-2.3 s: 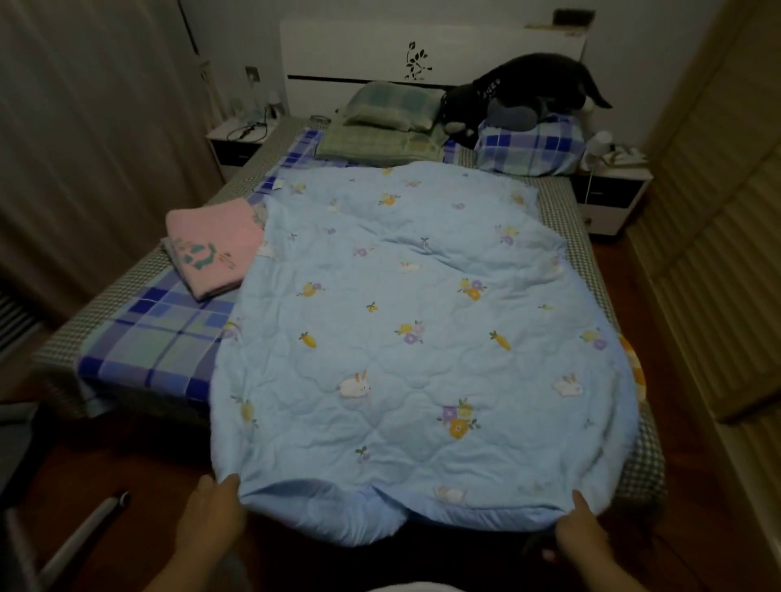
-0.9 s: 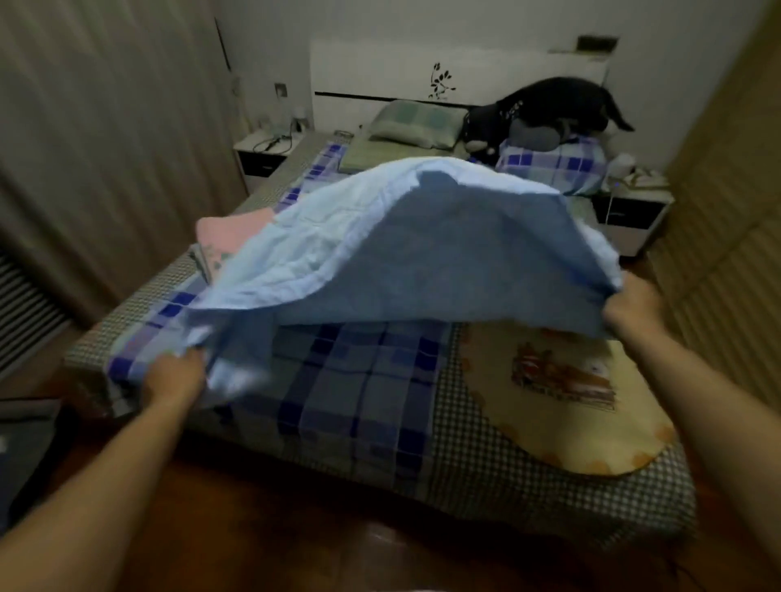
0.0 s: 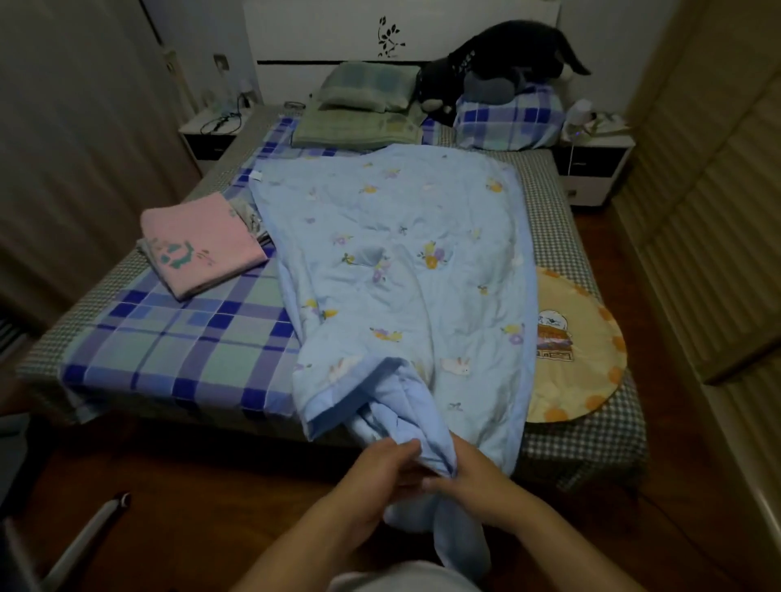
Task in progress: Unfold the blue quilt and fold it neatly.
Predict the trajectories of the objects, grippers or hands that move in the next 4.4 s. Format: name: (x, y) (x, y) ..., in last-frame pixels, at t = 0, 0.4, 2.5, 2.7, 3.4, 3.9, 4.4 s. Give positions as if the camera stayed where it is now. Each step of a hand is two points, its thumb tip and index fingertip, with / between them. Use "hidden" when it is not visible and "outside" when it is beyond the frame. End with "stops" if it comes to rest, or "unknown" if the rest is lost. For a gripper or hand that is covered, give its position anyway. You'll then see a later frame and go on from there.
light blue patterned quilt: (409, 293) (431, 280) (321, 323) (308, 299) (301, 278) (322, 301) (324, 331)
left hand: (419, 440)/(432, 454) (394, 385)/(362, 325) (171, 479)/(144, 473) (365, 444)/(343, 381) (329, 380)/(325, 375) (259, 375)/(262, 390) (100, 415)/(102, 409)
right hand: (416, 481)/(420, 433) (498, 405)/(480, 377) (456, 417)/(436, 398) (381, 402)/(368, 390) (318, 360)/(321, 366) (439, 372)/(432, 390) (529, 435)/(529, 434)

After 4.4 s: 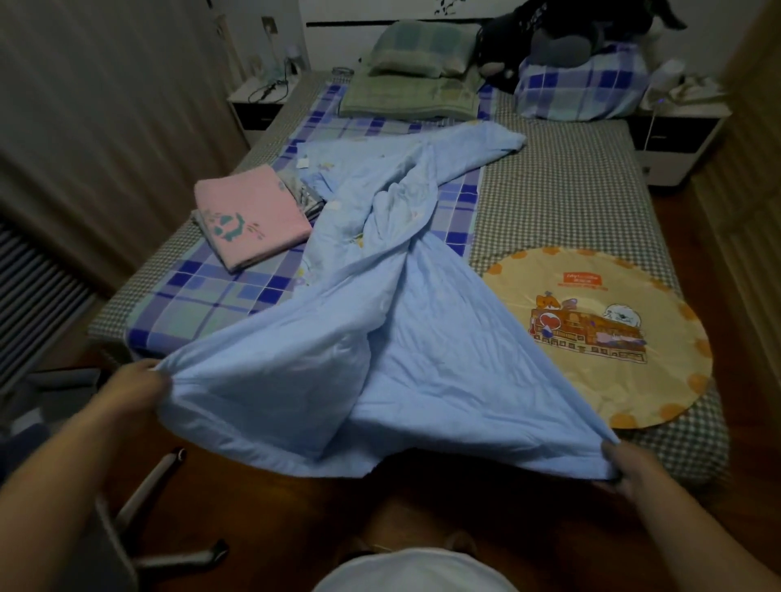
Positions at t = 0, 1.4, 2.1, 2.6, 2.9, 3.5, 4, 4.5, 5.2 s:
light blue patterned quilt: (384, 317) (364, 305) (393, 277) (420, 215) (493, 170) (481, 175) (529, 175) (556, 193) (545, 171)
left hand: (168, 388)/(169, 381) (408, 437)/(421, 440) (483, 378)/(481, 387) (519, 250)/(523, 235) (545, 142)/(530, 151) (478, 169)/(457, 176) (523, 200)/(521, 187) (529, 202)/(526, 208) (458, 122)/(446, 139)
right hand: (603, 445)/(601, 444) (420, 460)/(404, 437) (475, 411)/(466, 362) (637, 226)/(611, 209) outside outside outside outside outside

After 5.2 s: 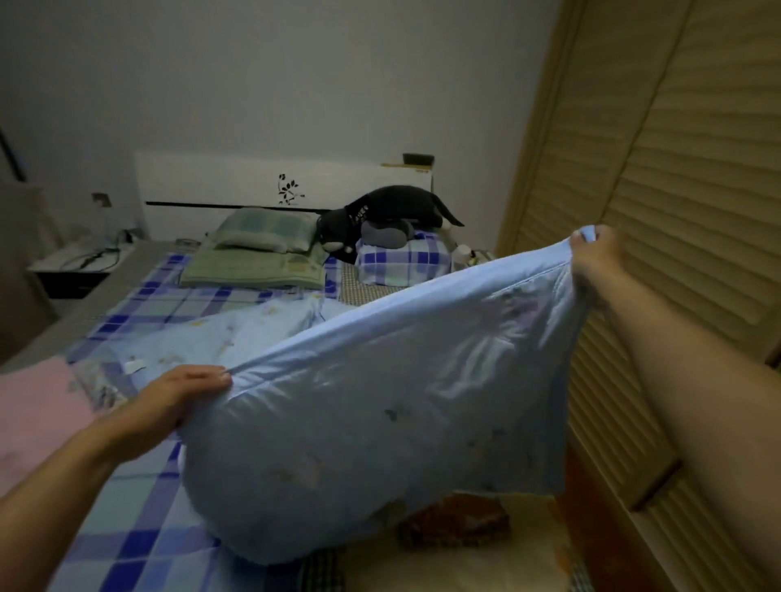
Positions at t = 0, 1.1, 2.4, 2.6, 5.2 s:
light blue patterned quilt: (354, 421) (299, 442) (303, 432) (310, 417) (239, 457)
left hand: (247, 383)/(237, 397) (380, 516)/(363, 518) (328, 563)/(325, 574) (351, 497)/(363, 466) (142, 534)/(149, 523)
right hand: (575, 230)/(571, 238) (420, 441)/(405, 399) (489, 313)/(483, 311) (488, 316)/(472, 309) (436, 455)/(436, 454)

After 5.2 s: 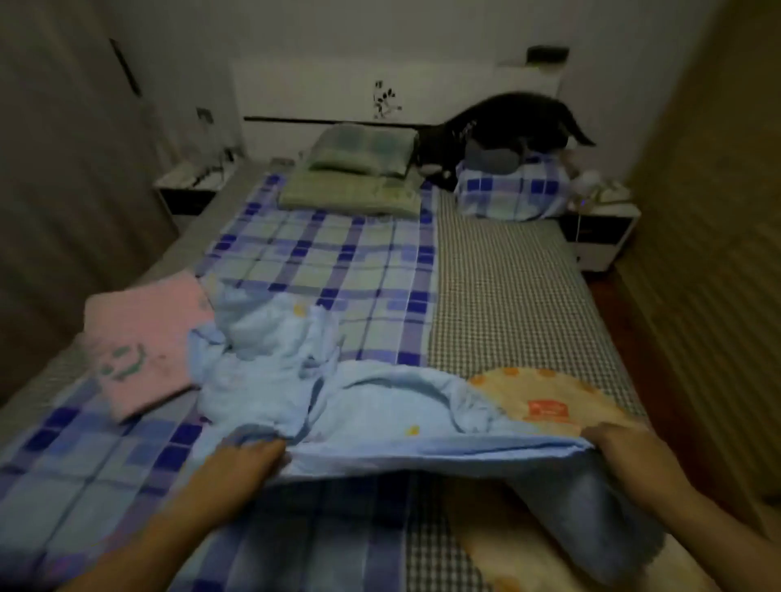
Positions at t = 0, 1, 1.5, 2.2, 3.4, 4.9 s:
light blue patterned quilt: (366, 409) (420, 228) (435, 444) (406, 416) (422, 436) (408, 412)
left hand: (283, 469)/(286, 457) (261, 281)/(275, 268) (310, 510)/(317, 508) (307, 479)/(326, 470) (299, 508)/(300, 505) (466, 516)/(456, 508)
right hand: (586, 444)/(583, 440) (645, 319)/(641, 298) (606, 534)/(588, 525) (604, 467)/(618, 465) (559, 506)/(567, 500) (480, 530)/(486, 523)

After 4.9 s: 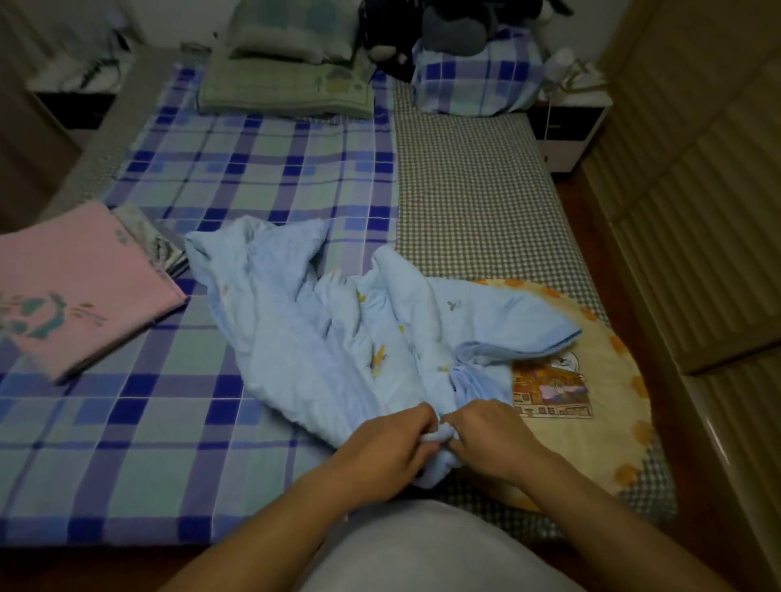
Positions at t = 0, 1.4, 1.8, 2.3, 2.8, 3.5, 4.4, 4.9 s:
light blue patterned quilt: (372, 342) (288, 160) (286, 120) (314, 308) (355, 277) (348, 299) (328, 364) (344, 358)
left hand: (440, 442)/(429, 433) outside outside (381, 415)/(380, 390) (341, 285)/(344, 279) (379, 350)/(377, 341) (344, 426)/(348, 419) (242, 378)/(259, 368)
right hand: (454, 449)/(460, 440) (594, 41)/(584, 46) (598, 88)/(600, 73) (470, 328)/(496, 321) (513, 307)/(550, 308) (520, 306)/(554, 315) (519, 292)/(528, 307) (519, 354)/(538, 343)

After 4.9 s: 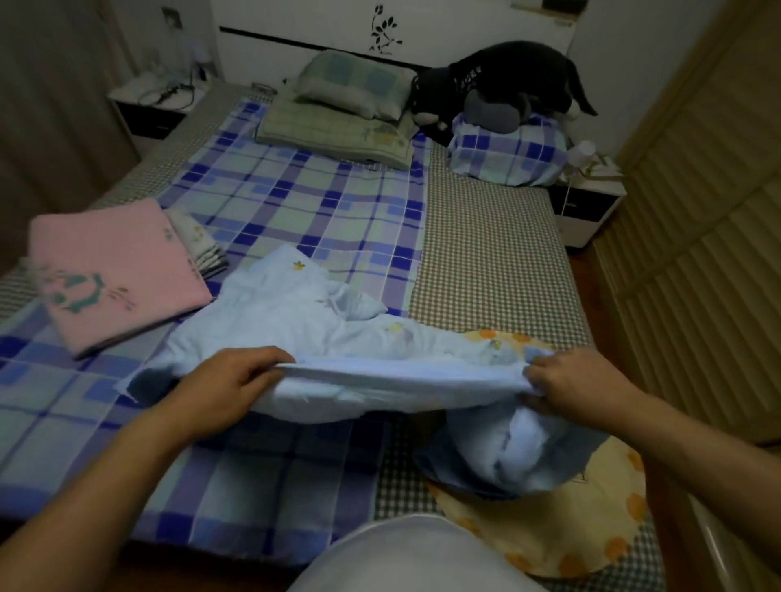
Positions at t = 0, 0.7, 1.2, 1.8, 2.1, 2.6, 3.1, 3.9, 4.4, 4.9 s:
light blue patterned quilt: (372, 366) (360, 406) (381, 381) (416, 42) outside (399, 363) (374, 389) (307, 347) (351, 365) (365, 392)
left hand: (284, 366)/(300, 360) (305, 486)/(296, 505) (280, 426)/(286, 419) outside outside (211, 442)/(228, 430) (231, 468)/(231, 465) (167, 363)/(178, 340) (215, 348)/(224, 342) (246, 463)/(233, 468)
right hand: (529, 392)/(548, 384) (539, 431)/(530, 425) (565, 432)/(561, 432) outside outside/(757, 64) (561, 455)/(585, 458) (573, 347)/(568, 338) (386, 377)/(382, 381) (468, 431)/(445, 415) (490, 514)/(476, 490)

